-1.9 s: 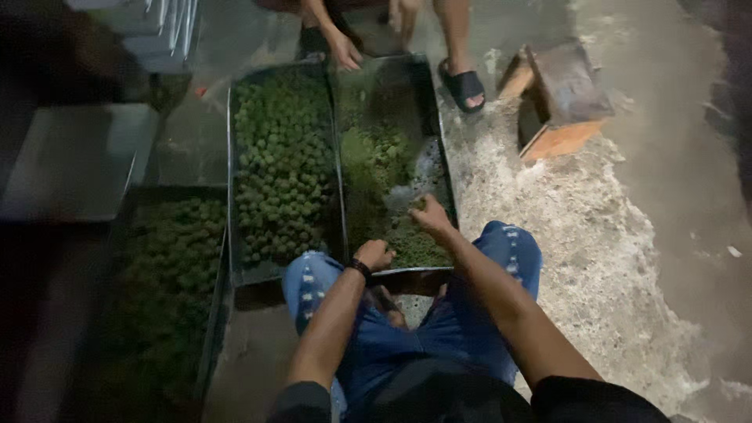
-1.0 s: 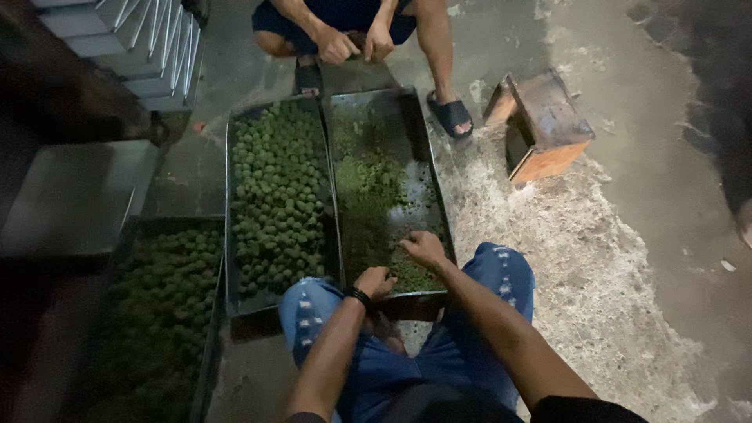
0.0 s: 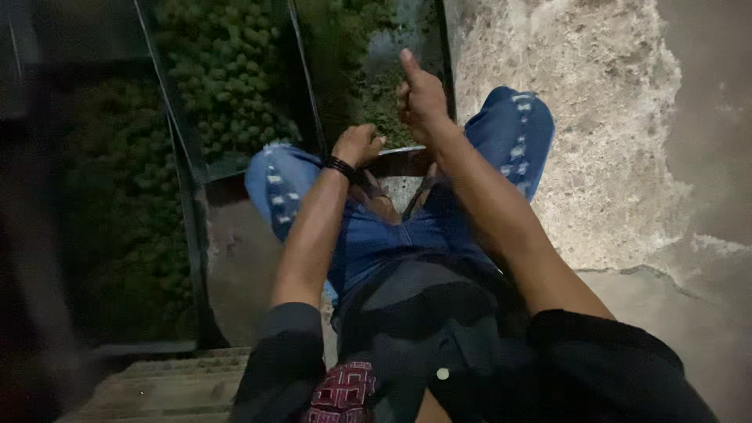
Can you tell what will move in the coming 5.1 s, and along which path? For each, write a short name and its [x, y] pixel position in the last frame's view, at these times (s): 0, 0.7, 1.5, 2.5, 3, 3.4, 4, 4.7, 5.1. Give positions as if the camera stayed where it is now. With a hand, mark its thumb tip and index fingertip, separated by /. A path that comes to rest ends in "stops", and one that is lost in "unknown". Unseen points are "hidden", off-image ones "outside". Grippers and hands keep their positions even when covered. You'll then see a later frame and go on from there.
handful of small green balls: hidden [399, 85] hidden [352, 109] [352, 133] [351, 120] hidden hidden hidden
left hand: [382, 139]/[372, 137] [387, 143]/[377, 143] [387, 159]/[380, 160] [341, 95]/[356, 105] [338, 96]/[359, 110] [335, 84]/[359, 103] [343, 116]/[332, 107] [363, 116]/[354, 100] [363, 120]/[355, 101]
right hand: [407, 56]/[407, 89] [407, 61]/[400, 71] [376, 105]/[400, 128] [360, 96]/[359, 84] [353, 132]/[346, 112] [358, 116]/[351, 102] [424, 126]/[423, 122] [399, 137]/[399, 117] [391, 110]/[392, 99]

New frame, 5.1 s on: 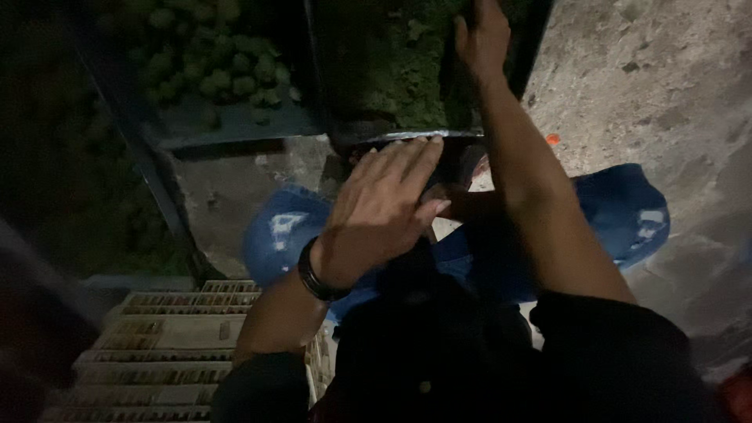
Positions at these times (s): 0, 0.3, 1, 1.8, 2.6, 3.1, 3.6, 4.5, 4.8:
handful of small green balls: hidden hidden hidden [511, 76] [492, 108] [495, 98] [487, 121] [494, 181] [484, 167]
left hand: [444, 202]/[433, 139] [455, 236]/[449, 168] [440, 170]/[424, 122] [415, 120]/[399, 84] [421, 118]/[405, 79] [422, 130]/[407, 93] [425, 116]/[414, 90] [386, 102]/[397, 124] [387, 117]/[399, 132]
right hand: [461, 20]/outside [464, 52]/[463, 20] [477, 71]/[478, 55] [489, 90]/[507, 68] [467, 124]/[488, 98] [480, 112]/[496, 89] [494, 109]/[487, 102] [539, 156]/[514, 170] [521, 123]/[503, 146]

